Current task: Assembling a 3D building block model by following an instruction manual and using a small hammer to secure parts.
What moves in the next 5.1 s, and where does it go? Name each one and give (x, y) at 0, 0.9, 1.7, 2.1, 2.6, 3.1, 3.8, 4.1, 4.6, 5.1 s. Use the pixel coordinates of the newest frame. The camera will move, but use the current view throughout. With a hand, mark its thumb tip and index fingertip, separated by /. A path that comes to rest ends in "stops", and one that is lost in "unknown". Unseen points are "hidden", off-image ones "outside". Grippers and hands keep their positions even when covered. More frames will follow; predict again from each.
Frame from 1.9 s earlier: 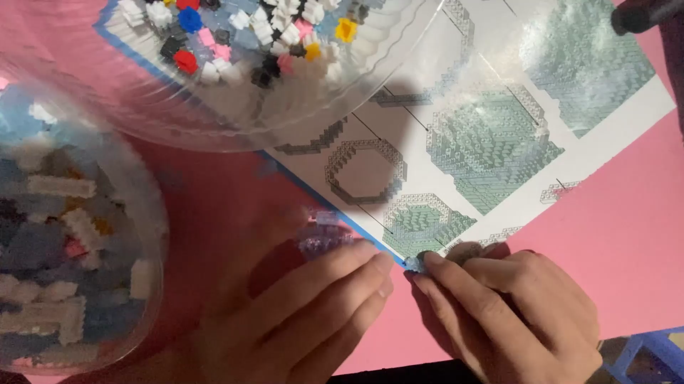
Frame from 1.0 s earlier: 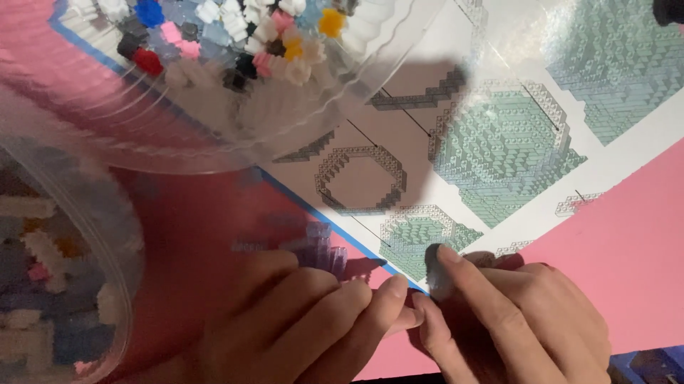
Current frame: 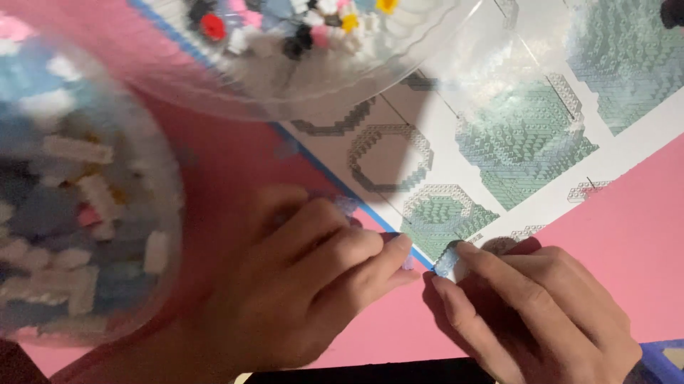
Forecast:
translucent blue block assembly: (447, 261) (465, 272) (502, 310) (534, 334) (512, 336) (511, 354) (513, 361) (506, 357) (499, 346) (501, 297)
small translucent blue brick: hidden hidden (481, 335) (513, 346) (500, 363) (495, 368) (495, 360) (489, 355) (484, 346) hidden
left hand: (406, 262)/(405, 244) (437, 248)/(436, 251) (486, 355)/(488, 322) (516, 383)/(525, 339) (497, 356)/(520, 329) (504, 359)/(520, 330) (507, 363)/(526, 342) (504, 351)/(515, 346) (494, 341)/(515, 327) (486, 330)/(496, 278)
right hand: (431, 274)/(453, 263) (446, 295)/(479, 254) (484, 326)/(518, 281) (515, 354)/(552, 304) (498, 356)/(527, 301) (503, 369)/(523, 318) (503, 365)/(519, 322) (497, 370)/(504, 320) (492, 355)/(515, 317) (489, 322)/(520, 281)

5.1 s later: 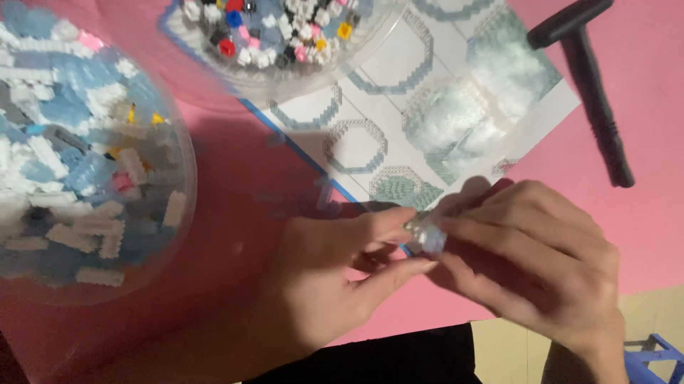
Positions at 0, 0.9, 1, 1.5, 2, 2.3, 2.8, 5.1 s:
small black hammer: (591, 87) (577, 114) (572, 151) (533, 310) (477, 322) (470, 306) (629, 124) (566, 13)
translucent blue block assembly: (431, 238) (431, 233) (431, 233) (424, 240) (424, 247) (421, 248) hidden (407, 295)
left hand: (424, 267)/(422, 218) (428, 256)/(428, 227) (429, 256)/(422, 210) (430, 245)/(419, 231) (428, 239)/(411, 242) (423, 233)/(415, 241) (430, 311)/(449, 300) (407, 302)/(425, 284)
right hand: (426, 262)/(443, 225) (595, 204)/(623, 193) (605, 239)/(615, 223) (528, 363)/(511, 361) (496, 350)/(482, 378) (490, 341)/(479, 364) (647, 212)/(633, 203) (478, 334)/(476, 288)

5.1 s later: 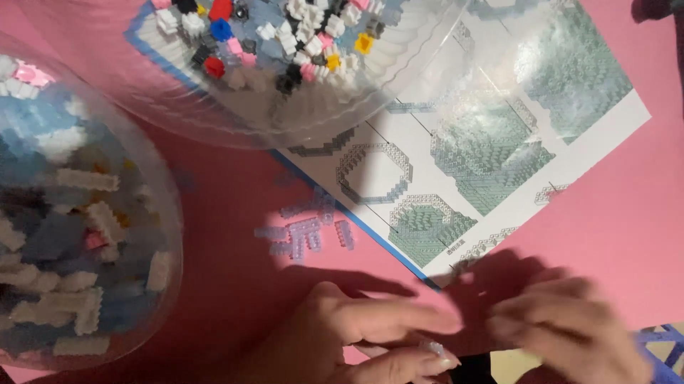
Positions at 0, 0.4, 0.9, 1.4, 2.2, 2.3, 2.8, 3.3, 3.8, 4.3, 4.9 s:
translucent blue block assembly: (436, 349) (446, 337) (398, 256) (398, 256) (459, 251) (477, 242) stops
translucent blue brick: (344, 234) (344, 234) (344, 234) (344, 234) (344, 234) (344, 234) (402, 313) (420, 297) hidden hidden hidden
left hand: (440, 366)/(456, 331) (436, 369)/(444, 281) (362, 305)/(334, 286) (337, 234)/(313, 201) (331, 301)/(342, 233) (380, 354)/(363, 242) (397, 296)/(397, 245) (393, 289)/(400, 245) (395, 288)/(386, 251) (410, 286)/(415, 253) (332, 303)/(256, 241)
right hand: (511, 379)/(508, 323) (441, 346)/(448, 316) (367, 284)/(404, 232) (364, 314)/(379, 325) (448, 263)/(482, 237) (459, 257)/(504, 226) (409, 302)/(408, 292) (402, 301)/(425, 297) (396, 311)/(409, 308) (400, 338)/(423, 325) (392, 370)/(410, 355)

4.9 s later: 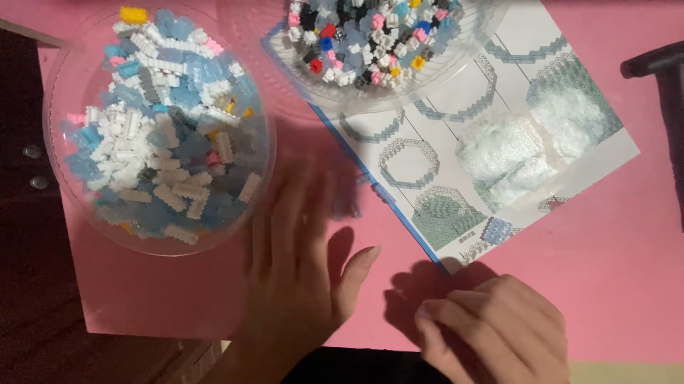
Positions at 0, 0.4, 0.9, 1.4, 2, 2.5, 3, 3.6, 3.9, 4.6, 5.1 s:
translucent blue brick: hidden hidden hidden (438, 269) (451, 275) (459, 266) (448, 257) (452, 243) (455, 242) (447, 239) (447, 238)
translucent blue brick: (382, 193) (382, 193) hidden hidden hidden hidden (440, 260) (440, 251) stops
left hand: (375, 240)/(332, 180) (397, 225)/(313, 143) (392, 240)/(366, 193) (427, 227)/(409, 203) (450, 240)/(454, 214) (451, 244)/(434, 231) (452, 240)/(446, 223) (451, 226)/(440, 225) (447, 229)/(437, 229) (453, 229)/(434, 228) (449, 226)/(431, 226)
right hand: (413, 306)/(427, 303) (390, 326)/(406, 322) (418, 277)/(434, 278) (439, 262)/(450, 256) (464, 308)/(460, 269) (447, 298)/(472, 258) (449, 281)/(460, 251) (447, 274)/(468, 245) (451, 265)/(465, 246) (450, 262)/(462, 244) (450, 261)/(461, 241)

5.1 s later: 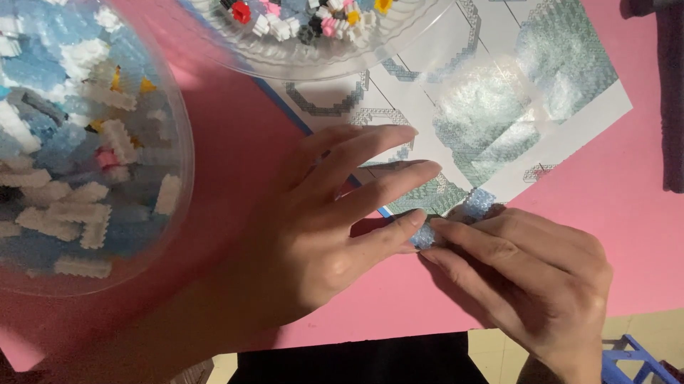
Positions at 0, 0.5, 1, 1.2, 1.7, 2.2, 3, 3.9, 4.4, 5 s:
translucent blue brick: (425, 236) (423, 238) (424, 239) (423, 239) (417, 237) (427, 236) (432, 235) (438, 239) (463, 304) (457, 298)
left hand: (425, 214)/(404, 214) (429, 250)/(402, 222) (430, 304)/(383, 224) (415, 299)/(382, 220) (416, 279)/(375, 223) (432, 299)/(412, 207) (433, 261)/(420, 205) (445, 252)/(411, 220) (453, 321)/(470, 294) (448, 314)/(462, 284)
right hand: (426, 248)/(438, 225) (418, 250)/(436, 229) (399, 254)/(435, 239) (395, 249)/(434, 243) (403, 241)/(438, 254) (426, 270)/(455, 219) (432, 260)/(435, 241) (436, 274)/(448, 241) (462, 311)/(446, 279) (460, 299)/(468, 277)

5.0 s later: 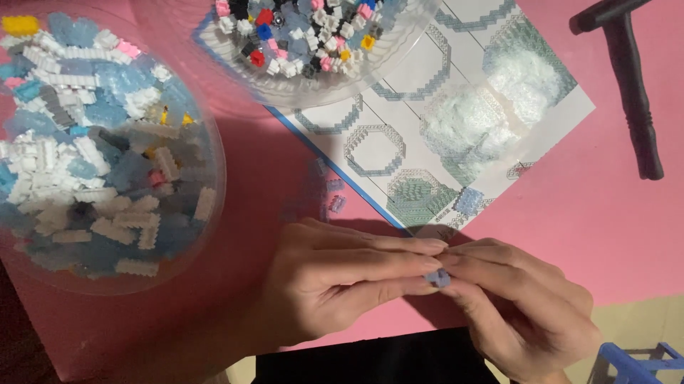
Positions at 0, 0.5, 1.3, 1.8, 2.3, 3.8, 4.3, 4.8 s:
small black hammer: (629, 80) (629, 80) (629, 80) (629, 80) (629, 80) (635, 128) (557, 289) (546, 287)
translucent blue brick: (438, 278) (432, 279) (433, 274) (428, 268) (430, 260) (431, 215) stops
left hand: (429, 290)/(436, 261) (421, 289)/(430, 263) (417, 281)/(429, 258) (420, 275)/(424, 252) (418, 271)/(425, 243) (417, 252)/(426, 217) (411, 243)/(427, 212) (411, 245)/(421, 212)
right hand: (444, 281)/(450, 263) (436, 284)/(437, 266) (442, 277)/(441, 265) (435, 273)/(434, 259) (431, 269)/(433, 255) (657, 217)/(661, 213) (558, 352)/(525, 369) (533, 360)/(533, 364)

